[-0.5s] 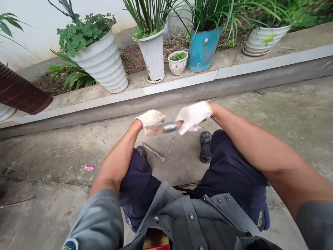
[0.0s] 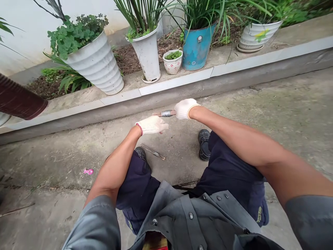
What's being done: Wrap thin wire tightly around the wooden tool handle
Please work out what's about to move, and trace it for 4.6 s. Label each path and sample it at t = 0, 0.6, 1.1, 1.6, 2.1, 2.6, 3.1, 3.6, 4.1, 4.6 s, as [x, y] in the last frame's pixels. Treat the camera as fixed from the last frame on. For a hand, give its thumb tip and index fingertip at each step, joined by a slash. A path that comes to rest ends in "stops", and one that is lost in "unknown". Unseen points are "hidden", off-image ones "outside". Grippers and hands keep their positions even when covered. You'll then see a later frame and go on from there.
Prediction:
wooden tool handle with wire coil: [166, 113] [165, 130] [169, 119] [160, 113] [172, 125] [160, 103] [171, 126] [168, 119] [164, 111] [167, 126]
left hand: [168, 127]/[161, 134] [162, 122]/[159, 127] [168, 126]/[161, 132] [165, 126]/[160, 130] [162, 115]/[158, 122] [164, 125]/[158, 130] [166, 125]/[159, 132] [162, 122]/[157, 129] [168, 131]/[163, 135] [162, 121]/[159, 125]
right hand: [177, 118]/[179, 115] [176, 139]/[180, 133] [180, 121]/[180, 119] [168, 123]/[173, 120] [182, 127]/[182, 124] [166, 117]/[171, 115] [181, 129]/[180, 125] unknown

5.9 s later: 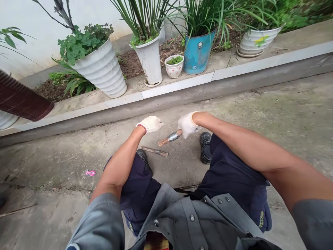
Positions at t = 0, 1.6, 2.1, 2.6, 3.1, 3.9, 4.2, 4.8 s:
wooden tool handle with wire coil: [173, 137] hidden [167, 130] [169, 117] [162, 112] [165, 111] [166, 111] [172, 141]
left hand: [164, 125]/[159, 130] [167, 130]/[160, 136] [165, 129]/[160, 132] [168, 128]/[161, 135] [169, 133]/[161, 136] [170, 129]/[162, 135] [169, 130]/[162, 135] [163, 122]/[159, 128]

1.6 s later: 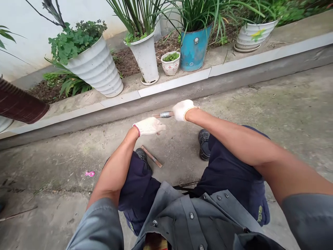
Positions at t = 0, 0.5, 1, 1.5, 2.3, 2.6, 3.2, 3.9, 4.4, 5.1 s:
wooden tool handle with wire coil: hidden [165, 129] [167, 116] [159, 111] [162, 110] [163, 109] [170, 139] [163, 111] [170, 140] [161, 110]
left hand: [165, 128]/[158, 135] [162, 128]/[157, 131] [166, 127]/[159, 134] [167, 131]/[159, 135] [167, 128]/[160, 134] [167, 128]/[160, 134] [161, 121]/[156, 127] [166, 132]/[159, 136] [161, 124]/[157, 130] [164, 128]/[159, 131]

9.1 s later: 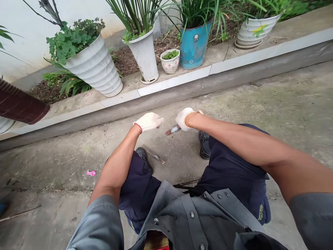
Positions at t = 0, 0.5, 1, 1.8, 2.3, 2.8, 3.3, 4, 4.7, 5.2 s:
wooden tool handle with wire coil: [161, 107] [162, 108] [175, 133] [167, 136] [170, 115] [161, 116] [171, 132] [161, 119] [165, 113] [162, 124]
left hand: [163, 120]/[157, 129] [164, 134]/[160, 136] [165, 125]/[159, 131] [162, 122]/[159, 127] [167, 126]/[161, 134] [164, 128]/[159, 132] [164, 120]/[158, 126] [166, 125]/[163, 130] [170, 128]/[163, 135] [164, 126]/[161, 130]

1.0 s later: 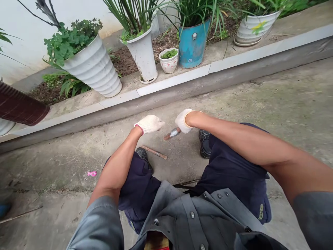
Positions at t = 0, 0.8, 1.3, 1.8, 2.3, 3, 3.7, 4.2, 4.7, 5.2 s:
wooden tool handle with wire coil: [174, 133] [166, 137] [169, 115] [160, 116] [171, 131] [160, 119] [164, 113] [161, 125] [172, 126] [162, 112]
right hand: [184, 135]/[184, 131] [178, 144]/[182, 137] [181, 118]/[181, 115] [168, 129]/[174, 124] [181, 133]/[180, 131] [170, 130]/[174, 126] [176, 118]/[177, 115] [171, 135]/[174, 130] [183, 127]/[182, 125] [170, 123]/[176, 119]

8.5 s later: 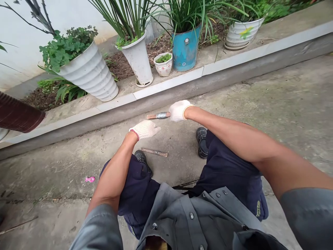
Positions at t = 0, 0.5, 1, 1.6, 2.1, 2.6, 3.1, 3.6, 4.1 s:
wooden tool handle with wire coil: [161, 115] [157, 121] [168, 130] [155, 108] [164, 139] [160, 119] [155, 117] [168, 137] [162, 111]
right hand: [173, 122]/[173, 119] [166, 130]/[171, 125] [180, 131]/[179, 130] [162, 117]/[166, 116] [178, 144]/[180, 138] [172, 125]/[172, 121] [163, 125]/[167, 123] [181, 137]/[182, 134] [171, 116]/[174, 113]

